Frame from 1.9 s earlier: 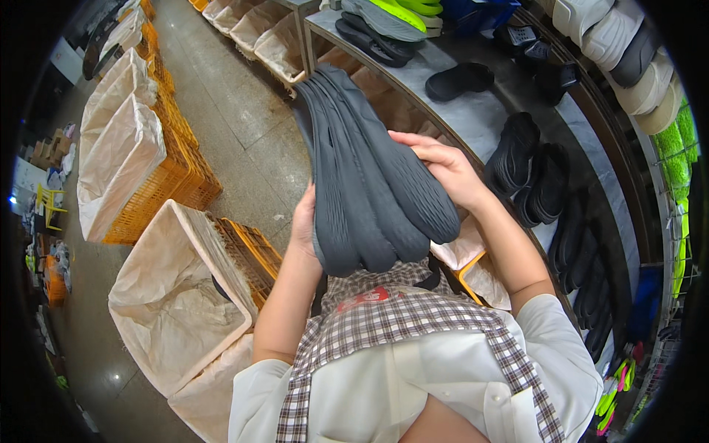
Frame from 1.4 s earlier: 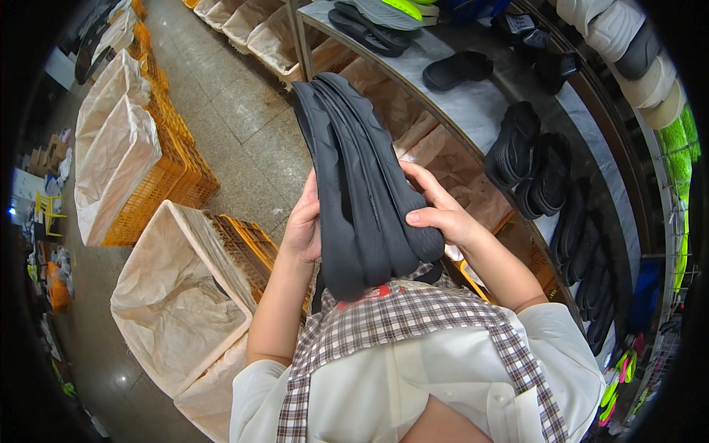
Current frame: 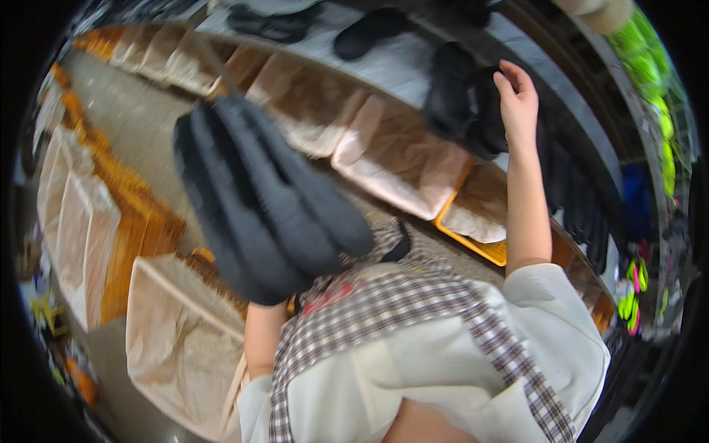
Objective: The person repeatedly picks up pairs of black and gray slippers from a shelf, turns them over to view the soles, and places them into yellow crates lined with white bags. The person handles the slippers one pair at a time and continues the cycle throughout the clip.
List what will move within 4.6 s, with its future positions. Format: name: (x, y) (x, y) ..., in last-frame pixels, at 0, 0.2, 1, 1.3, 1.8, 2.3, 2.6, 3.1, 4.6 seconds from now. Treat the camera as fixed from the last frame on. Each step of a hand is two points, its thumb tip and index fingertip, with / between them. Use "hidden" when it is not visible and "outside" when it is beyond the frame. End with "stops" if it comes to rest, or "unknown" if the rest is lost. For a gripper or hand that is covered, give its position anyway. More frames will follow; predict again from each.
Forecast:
stack of black slipper soles: hidden hidden hidden hidden hidden (208, 202) (172, 177) (159, 149) (33, 142)
black slipper sole: (485, 109) (501, 105) (440, 68) (356, 92) (284, 130) (231, 162) (181, 154) hidden hidden
right hand: (491, 77)/(499, 67) (512, 115)/(523, 115) (465, 127)/(457, 92) (407, 123)/(382, 107) (345, 147)/(329, 127) (243, 172)/(244, 160) (176, 156)/(178, 144) (146, 143)/(154, 153) (132, 71)/(136, 70)

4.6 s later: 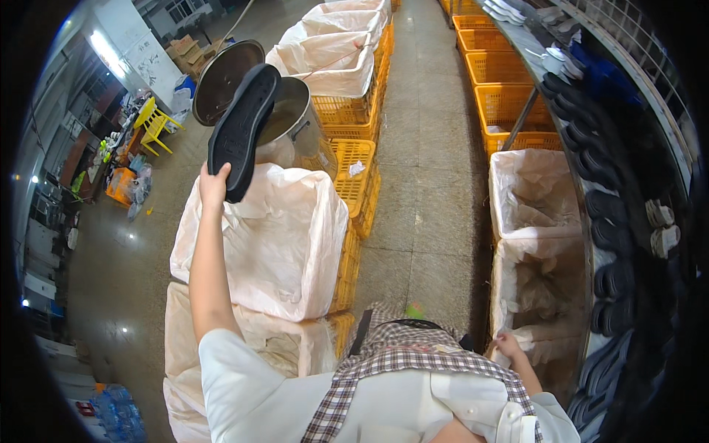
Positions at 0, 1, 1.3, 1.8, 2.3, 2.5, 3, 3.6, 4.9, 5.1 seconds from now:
stack of black slipper soles: (241, 131) (270, 138) (265, 125) (249, 114) (334, 61) (442, 116) (514, 411) outside outside outside
left hand: (228, 164)/(219, 160) (258, 131)/(262, 124) (241, 132)/(244, 118) (213, 125)/(215, 108) (315, 77)/(317, 82) (413, 125)/(412, 134) (506, 385)/(492, 392) outside outside outside
right hand: (493, 343)/(496, 340) (464, 293)/(468, 294) (462, 290)/(466, 291) (464, 337)/(468, 338) (458, 361)/(459, 363) (424, 354)/(428, 355) (359, 397)/(360, 399) outside outside outside

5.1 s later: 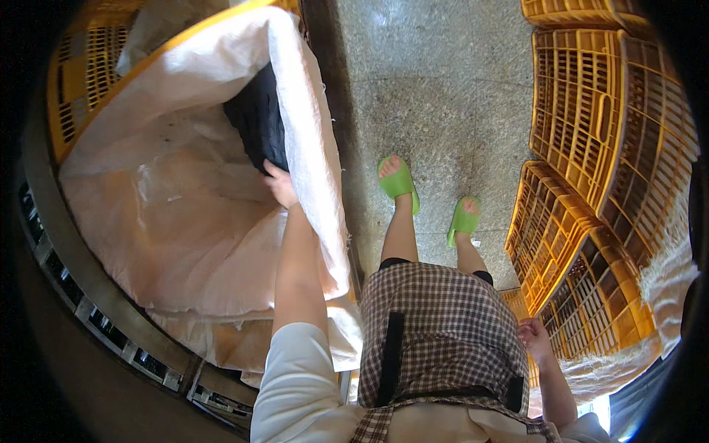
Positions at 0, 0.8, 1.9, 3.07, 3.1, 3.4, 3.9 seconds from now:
left hand: (287, 164)/(266, 159) (280, 174)/(249, 164) (74, 345)/(84, 325) unknown
right hand: (523, 333)/(522, 325) (514, 305)/(512, 302) (506, 316)/(513, 298) unknown

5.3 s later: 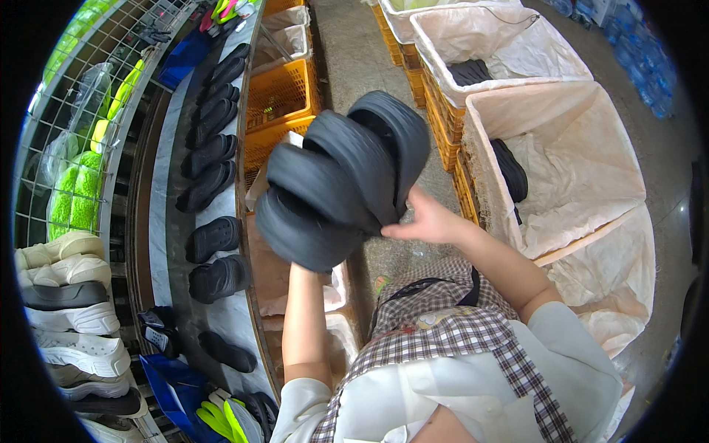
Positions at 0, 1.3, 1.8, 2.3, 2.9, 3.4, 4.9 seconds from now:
stack of black slipper soles: (341, 179) (355, 216) (370, 229) (371, 223) (372, 227) (426, 248) outside
black slipper sole: (219, 278) (219, 278) (219, 278) (220, 278) (213, 261) (383, 201) hidden
left hand: (349, 219)/(314, 185) (331, 221)/(351, 210) (300, 255)/(257, 246) (246, 287)/(214, 278) (259, 304)/(225, 294) (386, 289)/(382, 259) outside
right hand: (386, 235)/(379, 178) (393, 193)/(379, 185) (389, 218)/(373, 223) (389, 212)/(371, 226) (387, 214)/(370, 231) (411, 184)/(383, 198) outside

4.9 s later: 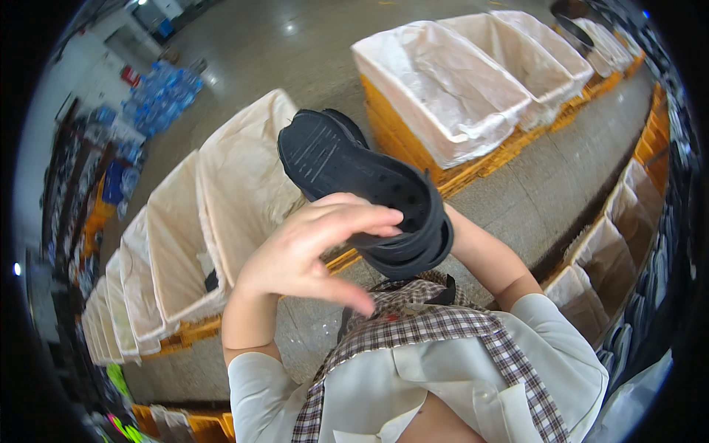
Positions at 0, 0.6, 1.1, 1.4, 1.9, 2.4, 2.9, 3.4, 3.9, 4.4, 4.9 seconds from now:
stack of black slipper soles: (404, 246) (539, 224) (575, 179) (591, 119) (587, 29) (577, 37) (575, 40) (578, 23) (575, 27) (602, 47) (636, 192)
black slipper sole: (357, 181) (512, 214) (559, 167) (583, 111) (583, 27) hidden hidden hidden hidden hidden hidden
left hand: (369, 298)/(383, 202) (484, 176)/(501, 159) (549, 128)/(560, 141) (571, 105)/(567, 107) (575, 27)/(569, 17) (564, 26)/(565, 24) (565, 34)/(568, 34) (564, 11)/(570, 12) (563, 15)/(565, 13) (591, 42)/(588, 36) (628, 185)/(624, 186)
right hand: (384, 205)/(355, 196) (526, 195)/(507, 206) (555, 170)/(542, 176) (615, 170)/(609, 172) (607, 162)/(604, 167) (608, 152)/(608, 157) (607, 148)/(607, 156) (604, 157)/(604, 164) (588, 188)/(586, 196) (581, 180)/(577, 191) (593, 161)/(588, 171)

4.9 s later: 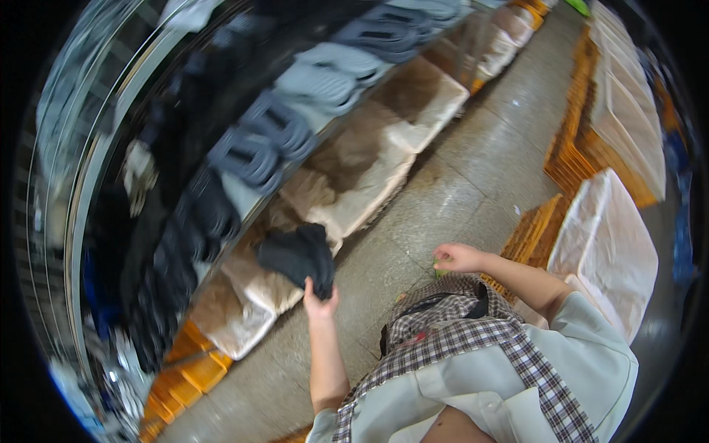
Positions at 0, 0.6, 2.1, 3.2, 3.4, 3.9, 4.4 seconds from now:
stack of black slipper soles: (299, 257) (534, 103) (544, 36) (485, 54) (481, 57) (492, 45) (492, 45)
left hand: (309, 278)/(317, 276) (529, 119)/(532, 131) (548, 44)/(556, 41) (485, 52)/(474, 42) (481, 55)/(468, 44) (517, 48)/(511, 41) (535, 23)/(532, 20)
right hand: (438, 266)/(437, 252) (563, 122)/(558, 140) (558, 50)/(558, 41) (551, 112)/(550, 113) (553, 115)/(552, 115) (560, 97)/(559, 95) (539, 6)/(538, 4)

